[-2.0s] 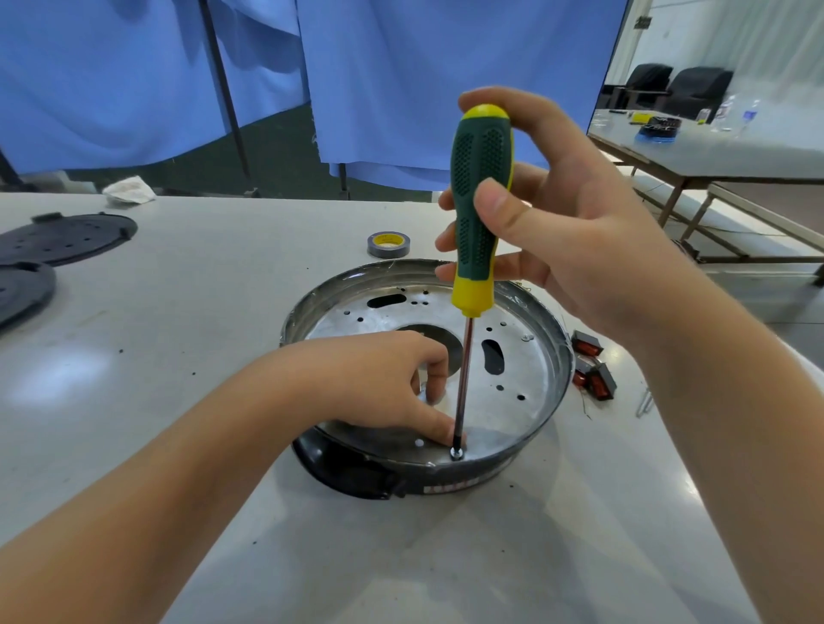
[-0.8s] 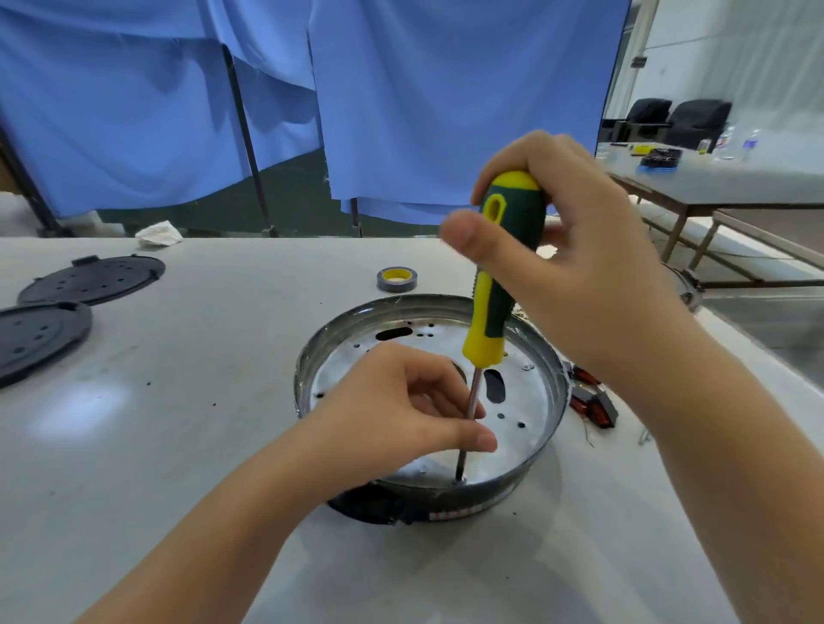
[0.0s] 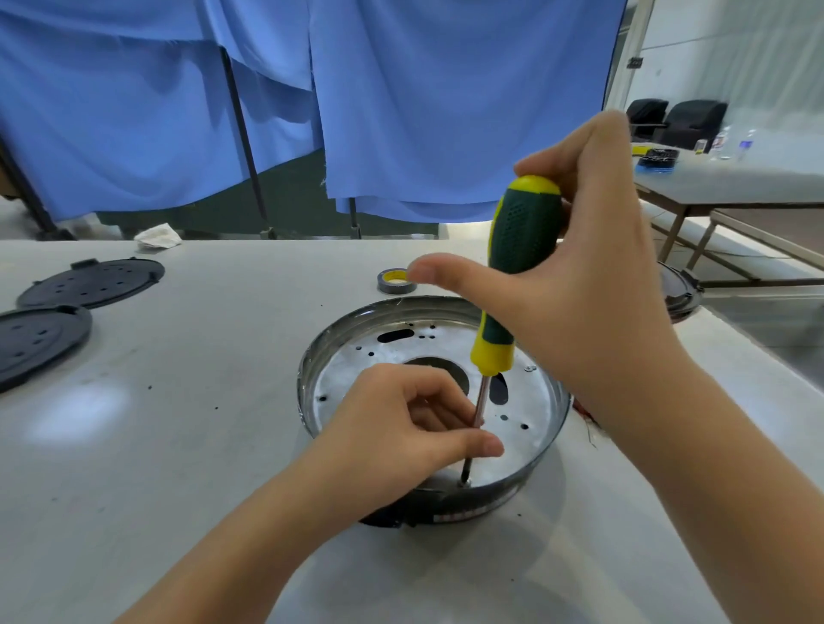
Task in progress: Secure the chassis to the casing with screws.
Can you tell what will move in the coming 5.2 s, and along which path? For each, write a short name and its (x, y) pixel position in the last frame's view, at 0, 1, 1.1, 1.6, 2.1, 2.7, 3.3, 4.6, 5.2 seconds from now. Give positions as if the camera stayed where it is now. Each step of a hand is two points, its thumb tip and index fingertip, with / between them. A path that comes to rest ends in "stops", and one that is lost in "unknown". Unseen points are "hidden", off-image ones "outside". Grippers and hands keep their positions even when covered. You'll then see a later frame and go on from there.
green and yellow screwdriver: (497, 337) (476, 330) (476, 330) (468, 339) (473, 333) (469, 336) (482, 321) (485, 325) (487, 334)
left hand: (509, 452)/(485, 440) (492, 437)/(476, 436) (488, 437)/(481, 437) (500, 435)/(477, 423) (473, 426)/(506, 406) (485, 434)/(502, 409) (490, 439)/(477, 425) (504, 442)/(487, 419) (479, 424)/(508, 416)
right hand: (410, 258)/(533, 176) (453, 263)/(431, 222) (488, 310)/(428, 247) (392, 306)/(452, 284) (477, 317)/(437, 251) (469, 290)/(442, 238) (406, 352)/(464, 300) (434, 353)/(480, 298) (488, 380)/(462, 325)

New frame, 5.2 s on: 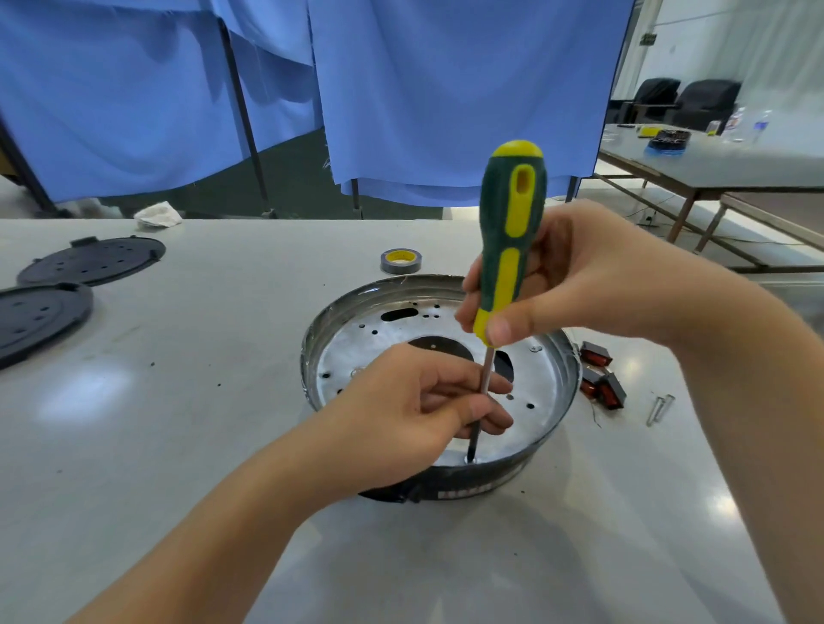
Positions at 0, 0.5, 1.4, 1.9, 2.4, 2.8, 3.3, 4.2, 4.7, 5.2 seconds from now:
green and yellow screwdriver: (496, 309) (481, 314) (512, 314) (494, 307) (478, 302) (588, 251) (676, 366) hidden hidden (720, 412)
left hand: (485, 401)/(515, 393) (498, 408)/(494, 397) (497, 406)/(490, 397) (529, 469)/(516, 393) (520, 472)/(511, 402) (507, 479)/(516, 403) (504, 472)/(528, 417) (522, 379)/(527, 361) (291, 379)/(385, 405) (329, 421)/(329, 421)
right hand: (498, 353)/(470, 299) (455, 308)/(404, 259) (495, 301)/(431, 235) (485, 322)/(468, 271) (404, 305)/(483, 271) (566, 149)/(572, 177) (639, 333)/(659, 342) (635, 374)/(590, 360) (631, 374)/(605, 358) (538, 351)/(536, 351)

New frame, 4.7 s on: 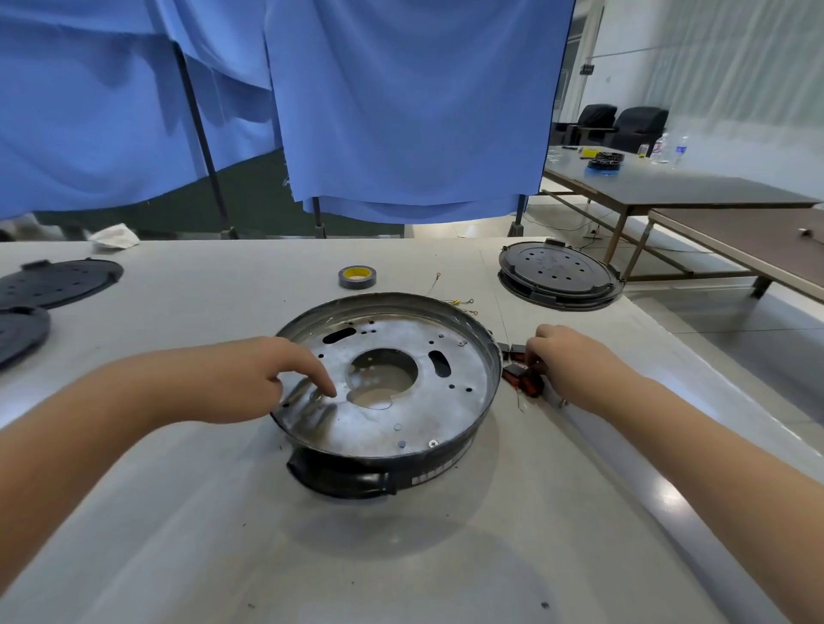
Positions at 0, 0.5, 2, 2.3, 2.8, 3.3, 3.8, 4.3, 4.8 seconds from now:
round black casing with metal chassis: (385, 389) (385, 391) (431, 379) (444, 343) (397, 261) (403, 293) (400, 297) (376, 278) (358, 278)
small silver nut: hidden hidden (488, 322) (539, 304) (441, 305) (360, 303) hidden hidden hidden
left hand: (253, 383)/(337, 401) (289, 418)/(288, 417) (410, 433)/(393, 431) (436, 353)/(427, 348) (349, 269)/(358, 264) (325, 310)/(356, 301) (327, 313)/(355, 304) (322, 306)/(337, 296) (335, 317)/(338, 317)
right hand: (550, 367)/(531, 355) (461, 348)/(458, 348) (487, 331)/(485, 321) (543, 313)/(542, 292) (448, 306)/(443, 305) (366, 304)/(365, 308) (352, 307)/(368, 307) (368, 314)/(372, 316) (385, 331)/(398, 339)

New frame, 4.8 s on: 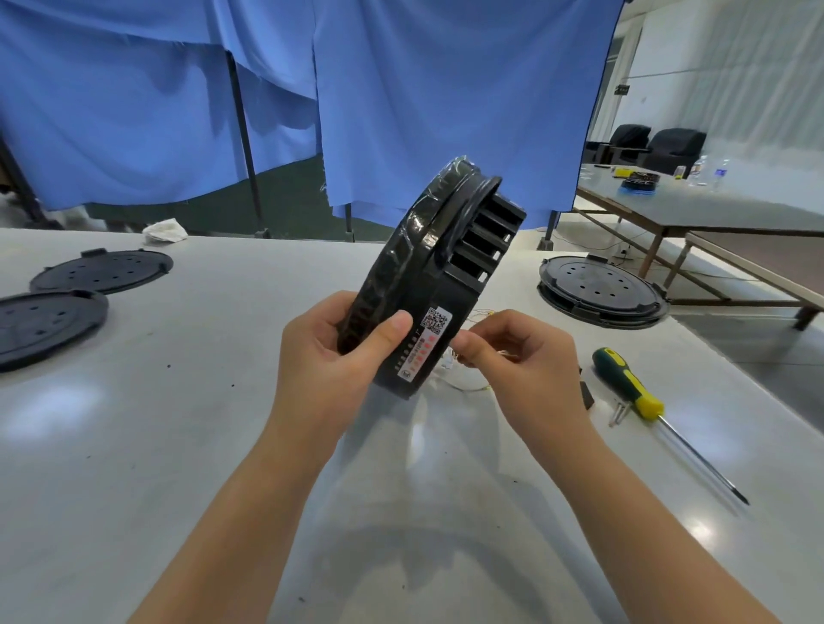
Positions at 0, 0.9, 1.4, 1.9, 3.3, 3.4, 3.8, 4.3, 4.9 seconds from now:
round black casing with metal chassis: (431, 277) (427, 323) (435, 379) (442, 393) (443, 393) (443, 393) (441, 392) (435, 389) (434, 386)
long silver screw: (615, 414) (615, 414) (615, 414) (615, 414) (603, 416) (602, 415) (557, 356) (448, 424) (446, 429)
left hand: (407, 314)/(405, 315) (399, 339)/(380, 330) (450, 405)/(444, 398) (449, 477)/(453, 466) (458, 461)/(462, 451) (456, 461)/(461, 452) (456, 459)/(457, 451) (447, 451)/(451, 444) (445, 455)/(457, 439)
right hand: (450, 332)/(461, 341) (429, 353)/(508, 258) (449, 425)/(477, 347) (449, 479)/(452, 409) (607, 414)/(601, 407) (608, 410)/(603, 406) (560, 354)/(562, 354) (461, 411)/(445, 417) (445, 425)/(446, 433)

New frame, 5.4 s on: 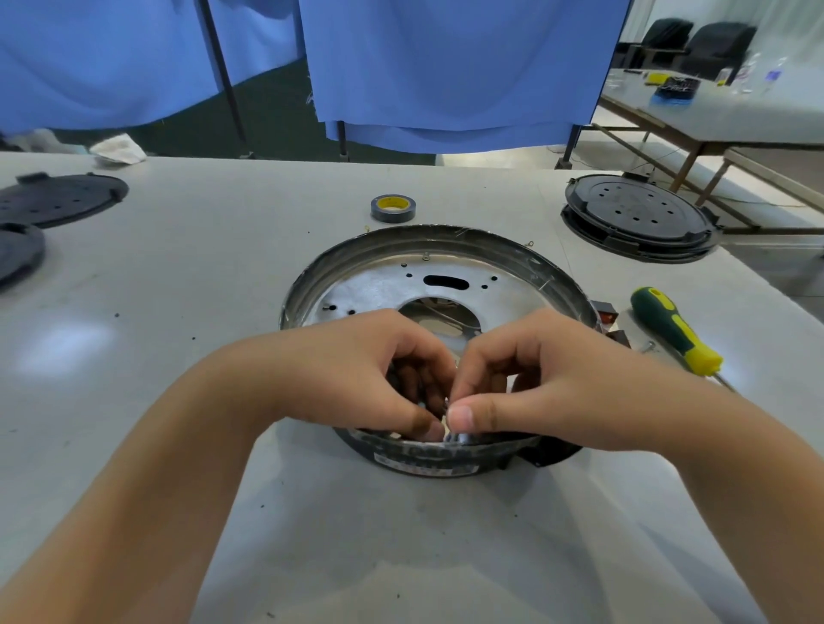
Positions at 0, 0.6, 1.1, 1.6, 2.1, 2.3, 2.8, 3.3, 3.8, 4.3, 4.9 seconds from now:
green and yellow screwdriver: (702, 360) (702, 360) (690, 350) (684, 345) (696, 338) (676, 286) (536, 224) (562, 271) (565, 273) (540, 275) (540, 275)
long silver screw: (447, 425) (445, 429) (456, 435) hidden hidden hidden hidden (455, 434) (453, 440) stops
left hand: (446, 432)/(465, 416) (437, 425)/(464, 417) (457, 424)/(474, 425) (473, 431)/(465, 429) (470, 428)/(460, 429) (469, 429)/(462, 432) (467, 430)/(482, 436) (461, 421)/(473, 424) (463, 420)/(474, 421) (459, 424)/(466, 419) (466, 415)/(471, 410)
right hand: (442, 426)/(457, 430) (450, 414)/(425, 420) (516, 305)/(517, 323) (634, 328)/(682, 304) (643, 294)/(672, 283) (629, 226)/(649, 234) (562, 121)/(543, 137) (594, 188)/(562, 202) (602, 197)/(562, 208) (582, 194)/(546, 206) (585, 193)/(547, 203)

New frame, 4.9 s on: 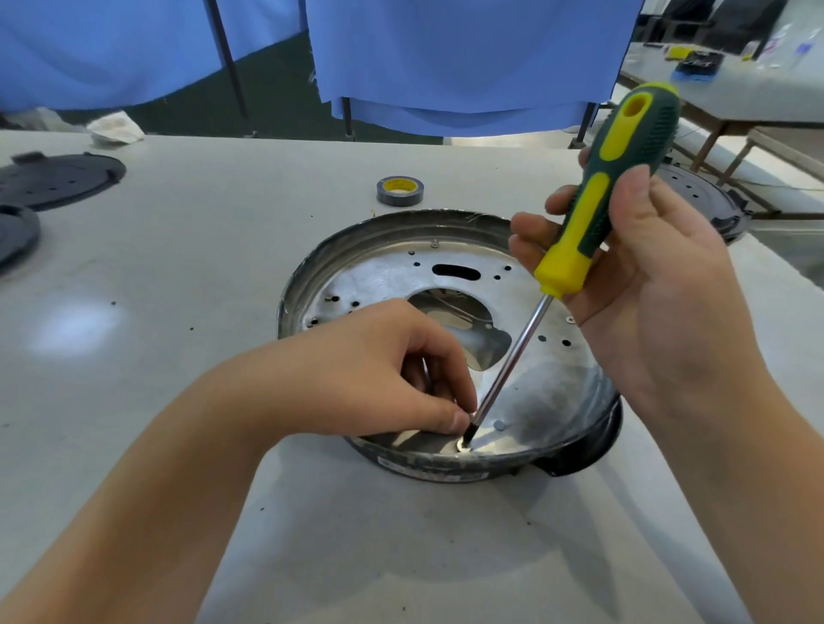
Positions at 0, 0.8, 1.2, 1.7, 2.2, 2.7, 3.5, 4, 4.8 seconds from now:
green and yellow screwdriver: (564, 268) (537, 253) (542, 243) (500, 255) (527, 267) (508, 258) (505, 257) (523, 266) (552, 273)
left hand: (477, 417)/(484, 413) (482, 373)/(498, 380) (528, 429)/(495, 397) (487, 376)/(519, 360) (504, 422)/(486, 378) (479, 368)/(514, 363) (473, 369)/(510, 362) (504, 409)/(507, 375) (513, 404)/(517, 374)
right hand: (618, 175)/(574, 186) (533, 176)/(605, 121) (456, 234)/(643, 105) (536, 265)/(476, 201) (474, 327)/(514, 253) (526, 260)/(487, 194) (544, 260)/(468, 212) (473, 325)/(498, 273) (442, 326)/(526, 274)

